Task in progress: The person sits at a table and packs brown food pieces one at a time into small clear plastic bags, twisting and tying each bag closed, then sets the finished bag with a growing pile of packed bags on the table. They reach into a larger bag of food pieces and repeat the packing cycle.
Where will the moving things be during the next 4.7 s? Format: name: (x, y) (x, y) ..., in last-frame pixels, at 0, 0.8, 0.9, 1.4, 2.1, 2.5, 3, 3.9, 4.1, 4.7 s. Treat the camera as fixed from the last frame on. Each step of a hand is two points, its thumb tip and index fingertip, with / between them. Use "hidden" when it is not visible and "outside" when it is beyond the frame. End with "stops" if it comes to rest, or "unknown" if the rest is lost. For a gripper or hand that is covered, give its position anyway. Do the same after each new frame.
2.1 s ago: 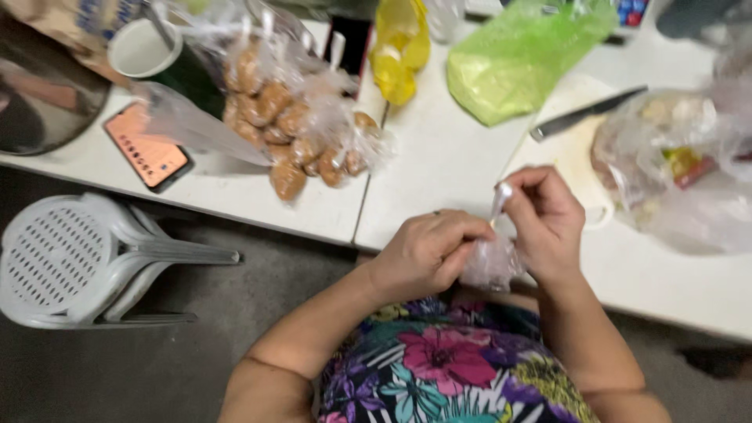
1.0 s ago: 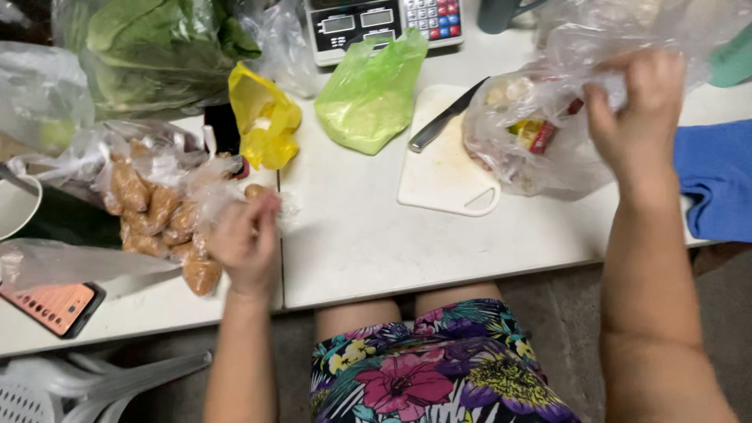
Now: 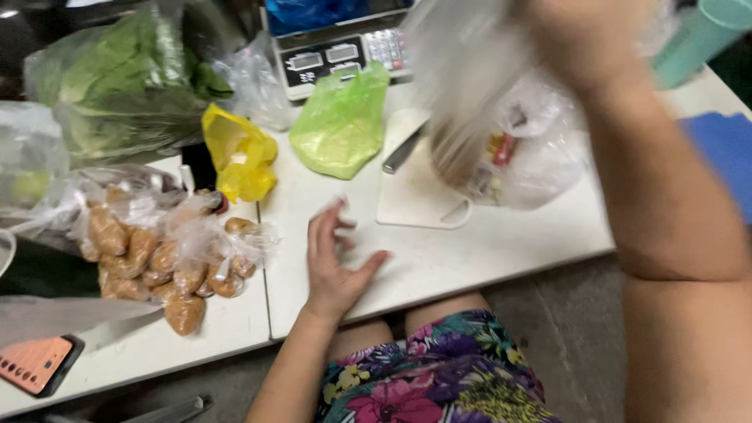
small clear bag of brown food: (461, 123) (418, 248) (415, 240) (389, 232) (396, 228) (415, 241) (423, 251) (430, 248) (419, 265) (385, 261)
left hand: (383, 252)/(341, 209) (413, 286)/(356, 200) (392, 280)/(329, 160) (400, 278)/(391, 223) (392, 261)/(389, 222) (396, 269)/(411, 243) (407, 267)/(416, 239) (409, 269)/(424, 249) (411, 274)/(414, 265) (391, 299)/(391, 286)
right hand: (537, 5)/outside (388, 233)/(389, 240) (383, 219)/(394, 232) (378, 246)/(378, 209) (417, 264)/(402, 175) (396, 251)/(391, 247) (385, 300)/(386, 262) (404, 366)/(386, 327) (440, 272)/(437, 258) (530, 239)/(541, 240)

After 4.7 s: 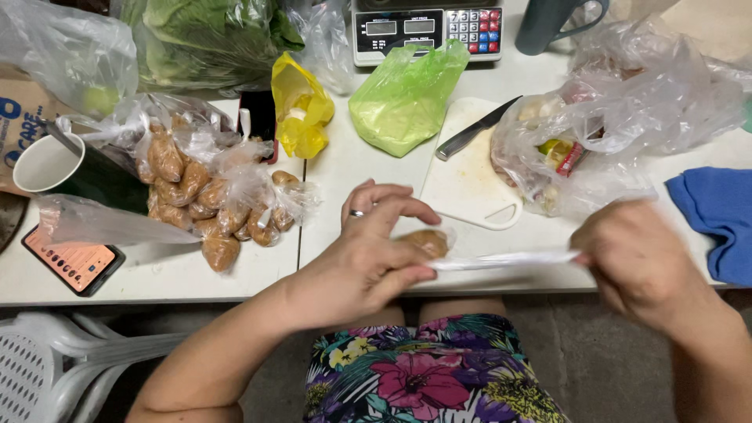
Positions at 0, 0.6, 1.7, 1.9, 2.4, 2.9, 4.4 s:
small clear bag of brown food: (428, 247) (415, 212) (427, 277) (425, 277) (424, 272) (417, 275) (477, 260)
left hand: (432, 285)/(433, 272) (421, 201)/(415, 196) (437, 284)/(435, 274) (431, 282)/(432, 271) (421, 242)/(421, 236) (424, 253)/(420, 252) (449, 262)/(463, 249)
right hand: (583, 258)/(595, 262) (505, 241)/(496, 257) (444, 281)/(463, 251) (440, 280)/(458, 257) (426, 252)/(450, 249) (442, 261)/(466, 234) (487, 195)/(487, 196)

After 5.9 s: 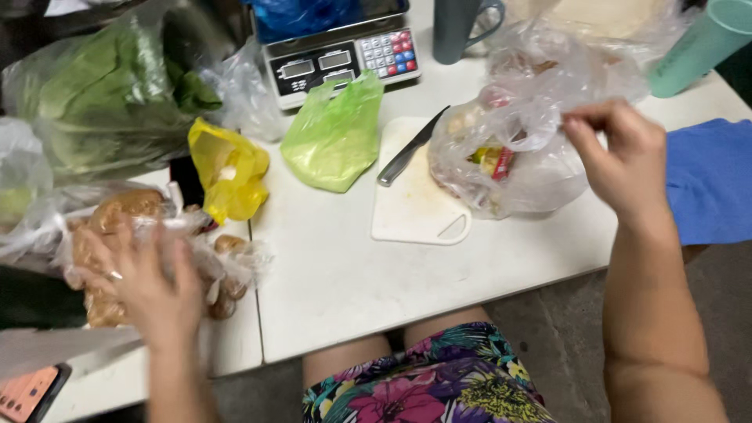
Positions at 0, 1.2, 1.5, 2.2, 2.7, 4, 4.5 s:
small clear bag of brown food: (117, 229) (100, 242) stops
small clear bag of brown food: hidden (647, 81) (617, 131) (405, 211) (384, 251) (400, 259) (409, 252)
left hand: (187, 250)/(171, 229) (334, 263)/(336, 254) (355, 262)/(354, 249) (420, 220)/(412, 214) (403, 288)/(383, 229) (376, 243)/(358, 248) (396, 280)/(392, 274)
right hand: (573, 120)/(574, 119) outside (731, 1)/(725, 12) (401, 279)/(381, 217) (382, 260)/(382, 243) (408, 224)/(400, 216) (439, 207)/(413, 212)

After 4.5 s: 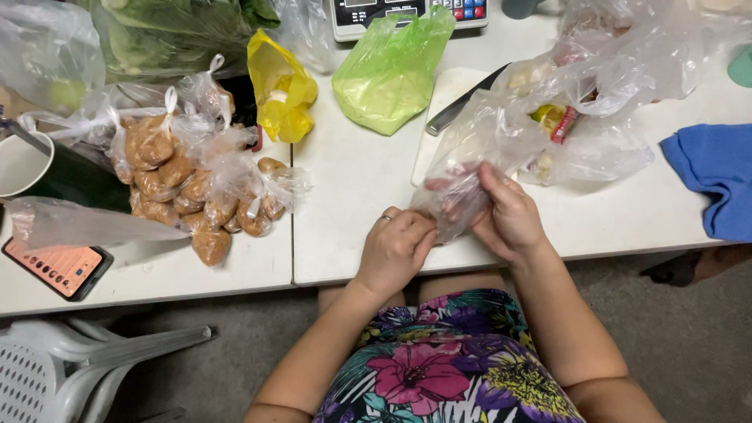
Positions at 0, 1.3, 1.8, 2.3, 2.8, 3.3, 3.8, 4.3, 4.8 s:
small clear bag of brown food: (449, 206) (428, 223) (422, 210) (427, 231) (449, 239) (457, 214) (439, 232) (439, 241) (400, 274)
left hand: (430, 233)/(428, 225) (439, 238)/(453, 216) (428, 241)/(435, 208) (422, 235)/(431, 209) (423, 229)/(432, 200) (427, 230)/(441, 218) (434, 238)/(428, 231) (431, 242)/(428, 233) (408, 282)/(403, 279)
right hand: (489, 164)/(459, 166) (429, 242)/(462, 219) (393, 233)/(385, 211) (416, 266)/(417, 190) (424, 220)/(426, 241) (409, 333)/(428, 305) (446, 239)/(461, 251) (445, 233)/(465, 259) (538, 276)/(556, 285)

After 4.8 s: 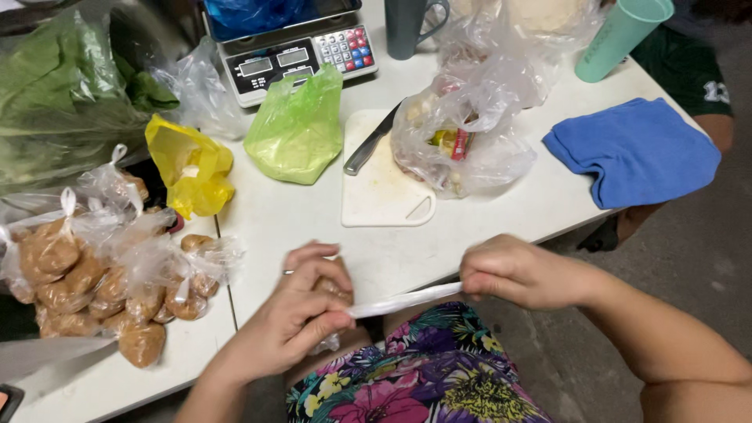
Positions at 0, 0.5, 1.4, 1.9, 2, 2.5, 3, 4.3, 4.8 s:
small clear bag of brown food: (341, 317) (398, 225) (358, 302) (362, 310) (363, 309) (363, 316) (358, 311) (366, 304) (372, 297)
left hand: (349, 324)/(345, 322) (394, 240)/(391, 238) (358, 295)/(352, 296) (361, 313)/(358, 305) (359, 315)/(358, 309) (355, 321)/(357, 312) (350, 299)/(354, 292) (354, 295)/(352, 289) (355, 293)/(348, 291)
right hand: (463, 284)/(482, 288) (370, 270)/(366, 270) (370, 285)/(370, 258) (369, 314)/(375, 283) (365, 312)/(373, 283) (364, 320)/(372, 299) (353, 303)/(366, 290) (372, 272)/(368, 257) (371, 265)/(367, 264)

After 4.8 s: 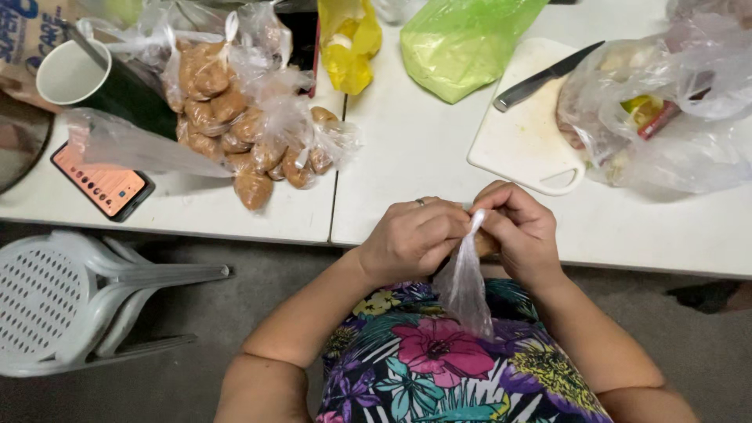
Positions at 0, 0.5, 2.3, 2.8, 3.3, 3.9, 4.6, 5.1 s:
small clear bag of brown food: (476, 247) (487, 245) (181, 46) stops
small clear bag of brown food: hidden hidden hidden hidden (679, 220) (524, 165) (475, 199) (478, 198)
large clear plastic bag with food and wrappers: (656, 115) (656, 115) hidden (720, 103) stops
left hand: (463, 236)/(461, 230) (466, 232)/(473, 222) (397, 150)/(409, 144) (396, 149)/(408, 141) (518, 233)/(513, 121) (533, 186)/(513, 172) (469, 230)/(466, 189) (475, 230)/(481, 193)
right hand: (481, 214)/(478, 212) (509, 188)/(508, 184) unknown

